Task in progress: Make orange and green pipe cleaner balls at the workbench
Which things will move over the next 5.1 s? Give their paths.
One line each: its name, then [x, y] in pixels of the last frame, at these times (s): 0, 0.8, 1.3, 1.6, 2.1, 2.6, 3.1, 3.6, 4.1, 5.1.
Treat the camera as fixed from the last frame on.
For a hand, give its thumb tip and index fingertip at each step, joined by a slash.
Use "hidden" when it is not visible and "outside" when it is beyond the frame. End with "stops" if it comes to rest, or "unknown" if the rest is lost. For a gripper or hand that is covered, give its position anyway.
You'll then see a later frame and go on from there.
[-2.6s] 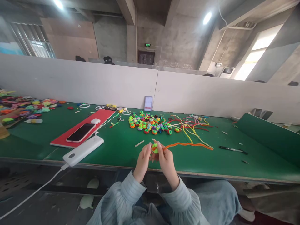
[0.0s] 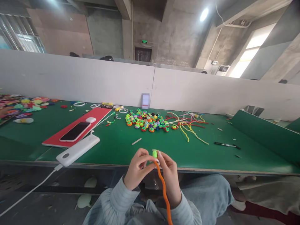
green pipe cleaner ball with long orange pipe cleaner tail: [155, 157] [154, 155] [155, 153] [154, 153] [154, 154] [153, 154] [154, 152] [155, 148] [153, 148] [153, 133]
left hand: [155, 163]/[157, 162] [154, 159]/[152, 164] [154, 159]/[152, 160] [150, 156]/[151, 159] [149, 156]/[149, 163] [150, 156]/[149, 165] [149, 156]/[146, 158] [149, 149]/[147, 151] [148, 151]/[145, 152] [151, 135]/[149, 140]
right hand: [158, 154]/[154, 153] [155, 154]/[152, 155] [159, 151]/[155, 151] [156, 153]/[154, 151] [157, 155]/[153, 153] [154, 152]/[153, 154] [156, 149]/[152, 150] [150, 147]/[147, 149] [147, 150]/[145, 153] [156, 132]/[152, 131]

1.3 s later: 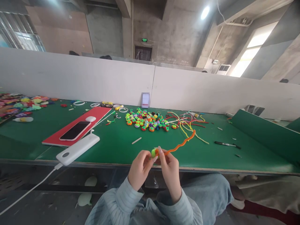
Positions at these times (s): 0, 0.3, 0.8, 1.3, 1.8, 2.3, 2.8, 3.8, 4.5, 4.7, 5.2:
green pipe cleaner ball with long orange pipe cleaner tail: [155, 153] [154, 152] [154, 153] [153, 153] [154, 152] [155, 147] [153, 147] [153, 132] [153, 135] [152, 136] [151, 138]
left hand: [154, 158]/[152, 159] [150, 155]/[151, 159] [149, 155]/[149, 162] [150, 155]/[149, 164] [149, 155]/[146, 158] [149, 148]/[147, 150] [148, 151]/[145, 151] [151, 134]/[149, 139] [151, 135]/[150, 143] [148, 138]/[149, 145] [150, 142]/[152, 147]
right hand: [159, 151]/[155, 150] [156, 152]/[154, 150] [157, 154]/[153, 152] [154, 152]/[153, 153] [156, 148]/[152, 149] [150, 146]/[147, 148] [147, 149]/[145, 153] [156, 131]/[152, 130] [156, 134]/[153, 131] [155, 135]/[153, 132] [153, 139]/[152, 134]

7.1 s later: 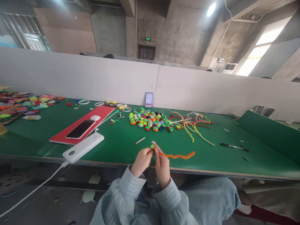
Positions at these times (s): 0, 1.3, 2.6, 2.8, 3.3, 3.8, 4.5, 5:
left hand: [153, 150]/[154, 156] [158, 153]/[158, 158] [154, 147]/[159, 150] [154, 147]/[158, 149] [151, 146]/[155, 158] [155, 148]/[157, 158] stops
right hand: [155, 151]/[154, 142] [160, 147]/[157, 145] [163, 146]/[155, 146] [163, 146]/[153, 147] [164, 147]/[159, 143] [162, 149]/[159, 143] stops

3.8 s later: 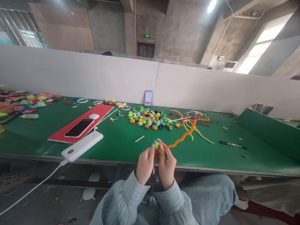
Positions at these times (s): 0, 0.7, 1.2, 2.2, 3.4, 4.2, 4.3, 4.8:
right hand: [161, 148]/[158, 141] [160, 149]/[158, 141] [160, 148]/[157, 142] [157, 148]/[153, 150] [162, 145]/[160, 154] [162, 144]/[164, 157] [162, 143]/[164, 158] [164, 143]/[160, 159]

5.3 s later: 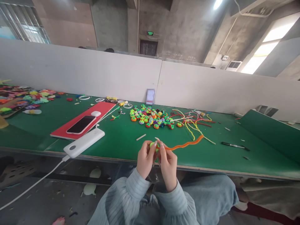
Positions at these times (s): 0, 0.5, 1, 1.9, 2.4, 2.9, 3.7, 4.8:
left hand: [156, 144]/[155, 148] [155, 142]/[154, 147] [153, 141]/[152, 146] [152, 140]/[153, 145] [151, 142]/[152, 149] [150, 143]/[151, 150] [152, 142]/[153, 149] [154, 144]/[151, 153]
right hand: [161, 146]/[155, 150] [161, 149]/[152, 151] [167, 148]/[161, 149] [165, 153]/[161, 150] [174, 148]/[166, 147] [178, 148]/[173, 148] [180, 145]/[177, 141] [190, 141]/[189, 145]

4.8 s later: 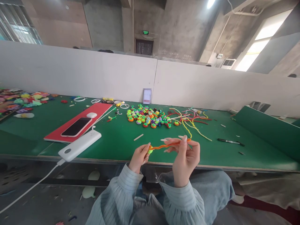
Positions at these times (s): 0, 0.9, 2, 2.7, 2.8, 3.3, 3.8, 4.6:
left hand: [151, 144]/[148, 153] [149, 142]/[149, 150] [153, 146]/[151, 155] [150, 145]/[150, 152] [149, 144]/[148, 153] [150, 145]/[148, 154] [149, 145]/[148, 152] [151, 146]/[156, 147]
right hand: [185, 139]/[185, 143] [167, 147]/[174, 132] [163, 153]/[160, 156] [175, 145]/[167, 140] [171, 151]/[167, 142] [174, 153]/[168, 151] [176, 141]/[172, 144] [155, 151]/[153, 148]

